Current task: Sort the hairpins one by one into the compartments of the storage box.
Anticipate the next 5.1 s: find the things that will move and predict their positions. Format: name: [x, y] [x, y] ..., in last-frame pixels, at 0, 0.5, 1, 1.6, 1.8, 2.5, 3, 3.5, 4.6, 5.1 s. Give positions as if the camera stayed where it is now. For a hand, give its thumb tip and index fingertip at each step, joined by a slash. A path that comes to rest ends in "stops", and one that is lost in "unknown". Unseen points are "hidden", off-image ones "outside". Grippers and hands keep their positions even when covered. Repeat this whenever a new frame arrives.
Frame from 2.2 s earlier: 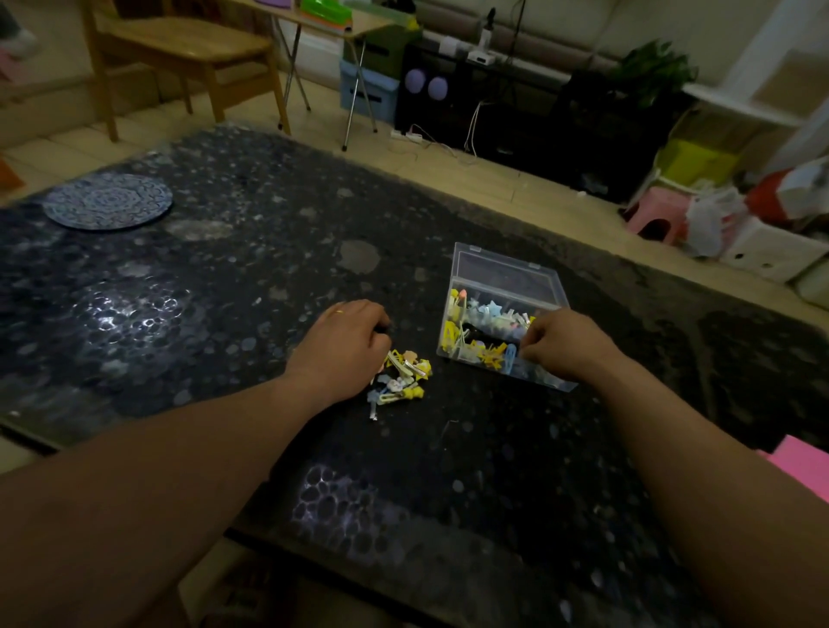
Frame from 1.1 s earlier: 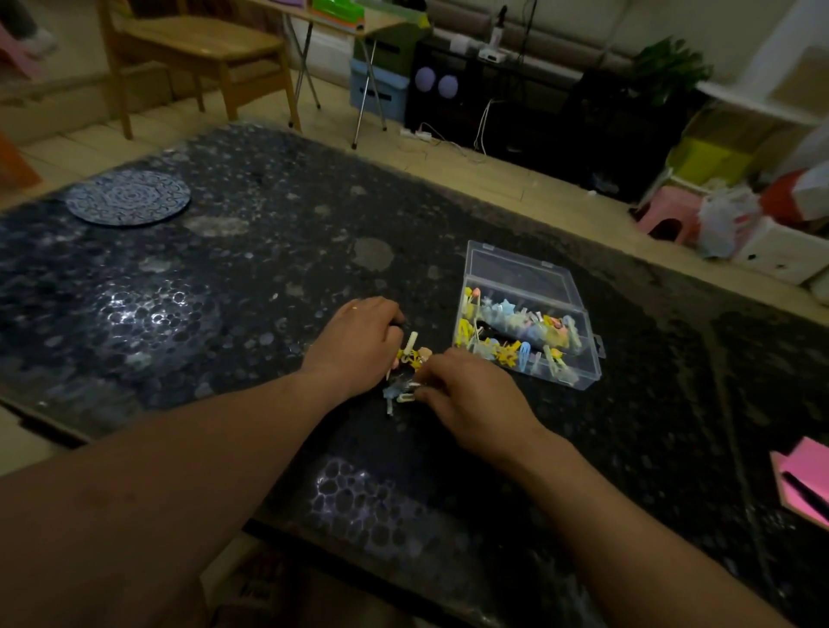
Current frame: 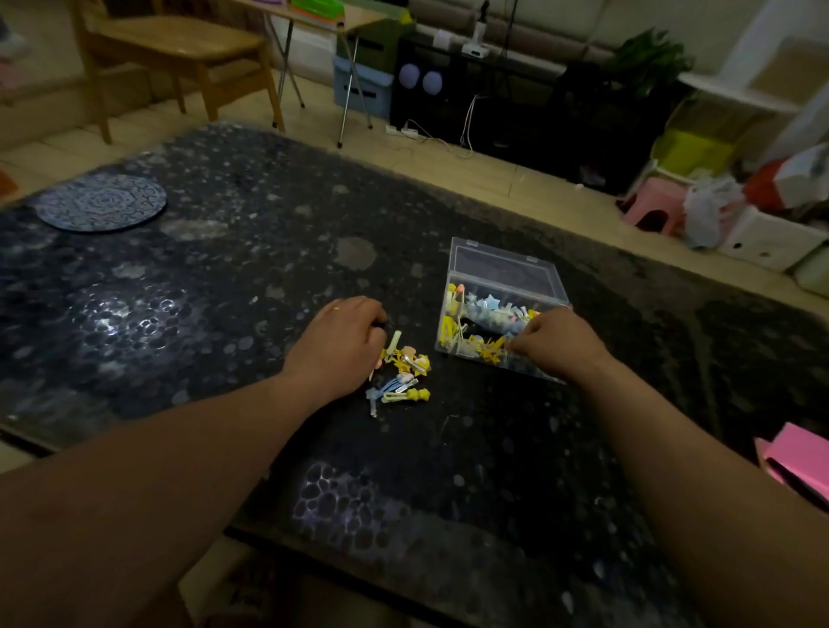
small peach hairpin: [408, 351] [408, 351] [408, 351] [408, 351] [408, 351] [408, 351] [408, 351] [408, 351] [535, 330] hidden
left hand: [372, 327]/[381, 325] [371, 327]/[380, 326] [368, 323]/[381, 324] [366, 315]/[379, 319] [366, 318]/[379, 322] [368, 322]/[378, 325] [367, 322]/[377, 325] [368, 320]/[383, 323] [440, 335]/[455, 318] [405, 313]/[421, 302]
right hand: [506, 345]/[522, 351] [497, 321]/[505, 338] [433, 376]/[435, 382] [412, 366]/[421, 369] [418, 374]/[428, 378] [535, 341]/[550, 359] [533, 349]/[554, 357] [432, 346]/[425, 339] [539, 331]/[544, 345] [527, 326]/[524, 337]

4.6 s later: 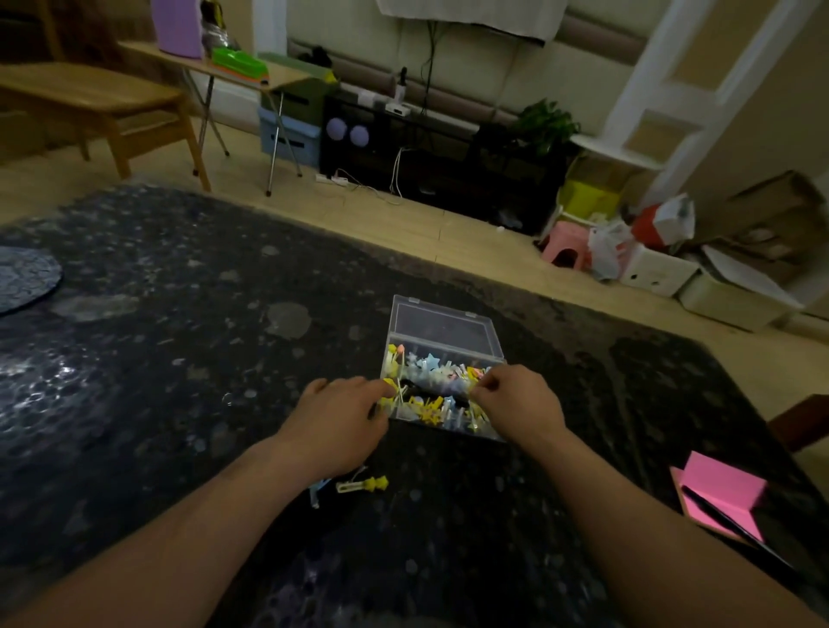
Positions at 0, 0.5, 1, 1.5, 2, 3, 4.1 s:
round yellow and white hairpin: [364, 438] [364, 438] [364, 436] [399, 437] [487, 414] hidden hidden
left hand: [383, 405]/[397, 385] [344, 386]/[361, 371] [338, 420]/[330, 404] [366, 399]/[383, 386] [367, 402]/[375, 399] [330, 424]/[319, 426] [330, 409]/[330, 422]
right hand: [477, 388]/[484, 401] [466, 387]/[465, 398] [361, 439]/[357, 417] [407, 426]/[404, 441] [497, 403]/[498, 421] [346, 437]/[358, 444] [497, 420]/[498, 429]

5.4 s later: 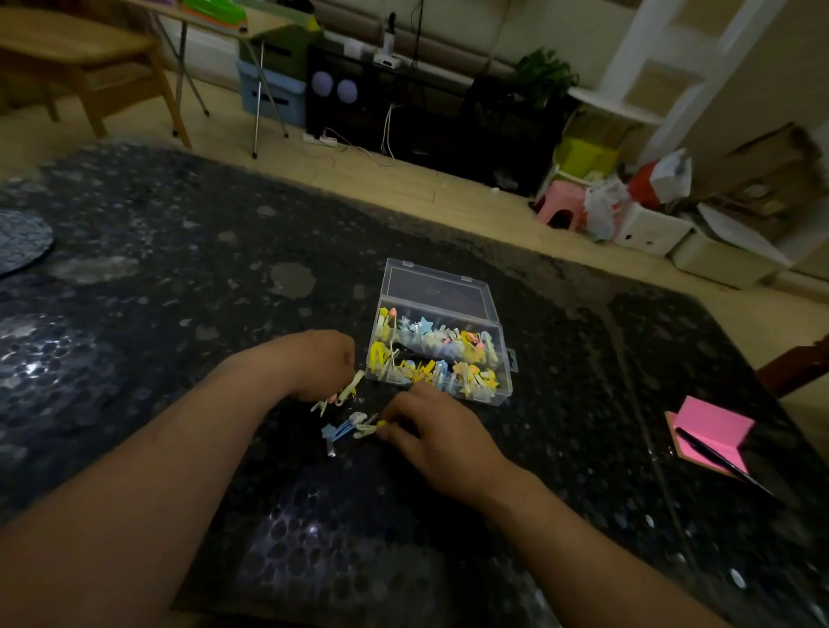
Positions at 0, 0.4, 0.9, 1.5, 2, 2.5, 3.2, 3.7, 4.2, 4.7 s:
long hairpin with yellow ornament: [372, 429] [380, 436] [418, 383] hidden hidden hidden hidden hidden hidden hidden
small thin white hairpin: [369, 421] [369, 421] [369, 421] [369, 421] [369, 421] [369, 421] [387, 432] [481, 366] hidden hidden
left hand: [347, 366]/[350, 374] [345, 365]/[347, 376] [346, 366]/[348, 376] [376, 347]/[357, 365] [369, 359]/[355, 376] [371, 302]/[349, 331] [378, 331]/[357, 350] [379, 332]/[357, 352] [372, 329]/[354, 343] [372, 330]/[354, 342]
right hand: [379, 429]/[384, 420] [396, 421]/[389, 415] [426, 396]/[426, 396] [483, 366]/[493, 375] [496, 369]/[501, 367] [397, 404]/[392, 398] [395, 427]/[401, 425] [478, 368]/[487, 376] [453, 373]/[472, 383] [456, 369]/[476, 378]

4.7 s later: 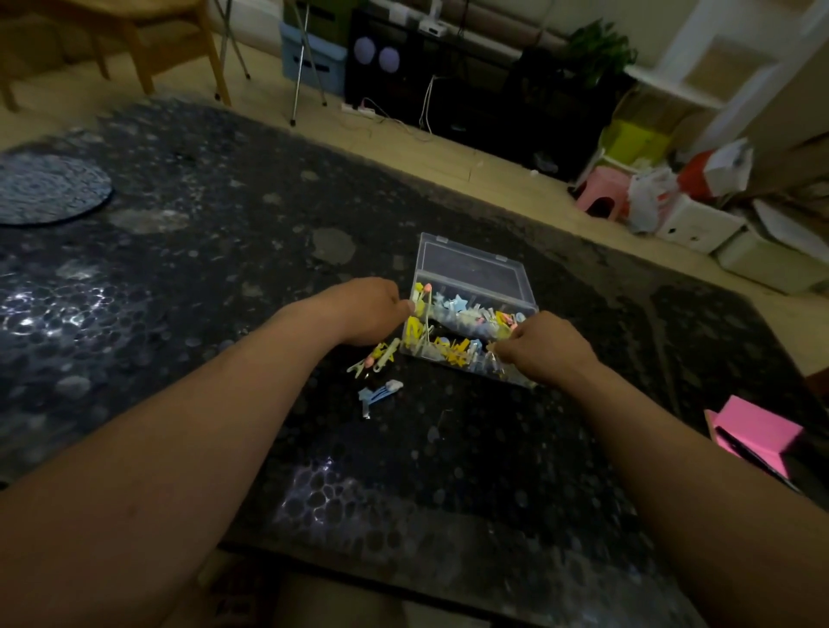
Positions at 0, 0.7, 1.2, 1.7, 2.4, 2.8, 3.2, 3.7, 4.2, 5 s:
long blue hairpin: [385, 391] [386, 390] [429, 386] hidden hidden hidden hidden hidden hidden hidden
left hand: [414, 299]/[394, 311] [406, 296]/[391, 303] [409, 296]/[392, 303] [411, 300]/[393, 310] [413, 304]/[393, 316] [412, 304]/[393, 316] [402, 296]/[387, 309] [399, 297]/[388, 310] [415, 313]/[396, 324] [413, 321]/[400, 326]
right hand: [493, 346]/[512, 357] [395, 395]/[388, 376] [437, 388]/[442, 391] [520, 340]/[530, 357] [522, 348]/[534, 358] [497, 327]/[511, 345] [416, 378]/[423, 380] [362, 392]/[376, 391] [480, 324]/[488, 323] [496, 344]/[512, 350]

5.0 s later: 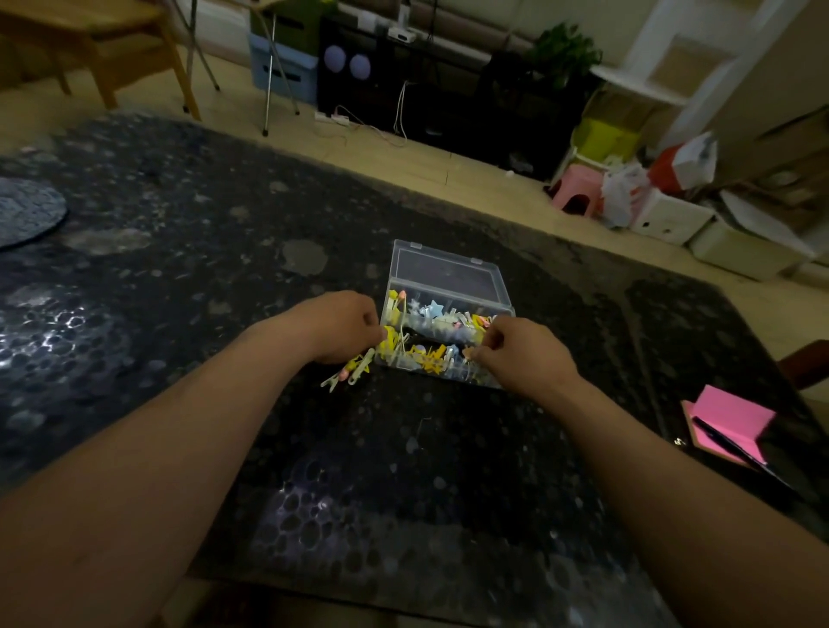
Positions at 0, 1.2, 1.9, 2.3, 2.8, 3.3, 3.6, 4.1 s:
cream hairpin with pink ornament: [338, 377] [340, 381] [390, 339] [484, 339] [489, 342] hidden hidden hidden
left hand: [386, 331]/[374, 336] [352, 302]/[362, 314] [357, 292]/[367, 305] [370, 301]/[369, 316] [369, 302]/[368, 315] [368, 301]/[369, 315] [364, 300]/[365, 314] [372, 301]/[369, 317]
right hand: [473, 349]/[488, 354] [345, 375]/[334, 367] [388, 343]/[387, 335] [467, 348]/[479, 344] [466, 351]/[488, 345] [402, 349]/[402, 345] [363, 379]/[354, 370] [366, 380]/[383, 371]

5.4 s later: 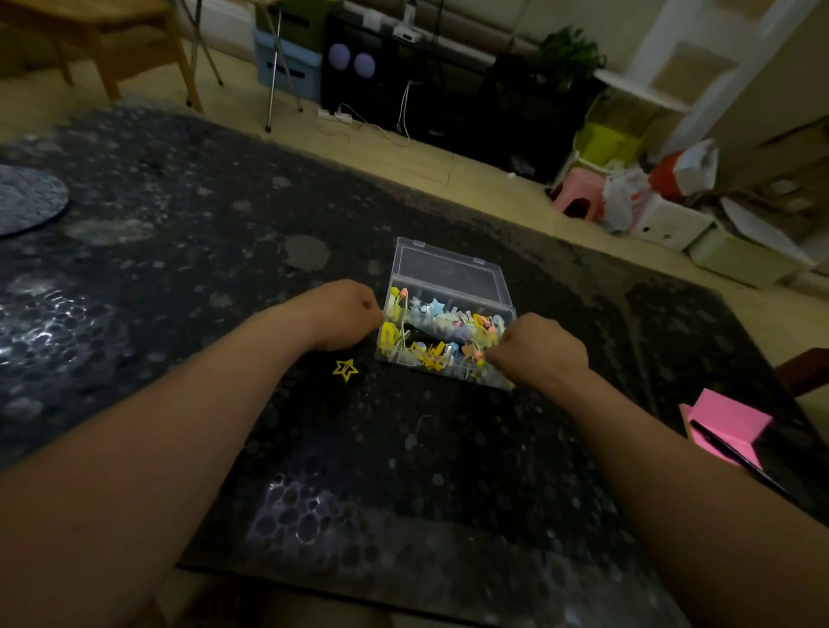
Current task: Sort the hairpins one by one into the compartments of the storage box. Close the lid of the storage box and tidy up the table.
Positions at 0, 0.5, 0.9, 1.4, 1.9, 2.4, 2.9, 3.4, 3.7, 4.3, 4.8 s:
yellow star outline hairpin: [346, 369] [346, 369] [346, 369] [329, 368] [329, 375] [336, 390] [406, 356] [469, 326] hidden hidden hidden
left hand: [385, 312]/[377, 324] [386, 312]/[377, 323] [380, 308]/[374, 319] [367, 295]/[364, 307] [373, 301]/[367, 312] [373, 302]/[365, 314] [383, 323]/[369, 335] [383, 332]/[369, 349] [394, 324]/[375, 339] [406, 261]/[411, 274] [397, 276]/[408, 267]
right hand: [488, 352]/[511, 358] [488, 350]/[507, 361] [445, 331]/[459, 350] [339, 368]/[352, 360] [347, 372]/[351, 355] [355, 390]/[349, 376] [453, 333]/[451, 335] [471, 337]/[465, 345] [520, 333]/[512, 332] [515, 305]/[507, 305] [508, 307]/[505, 293]

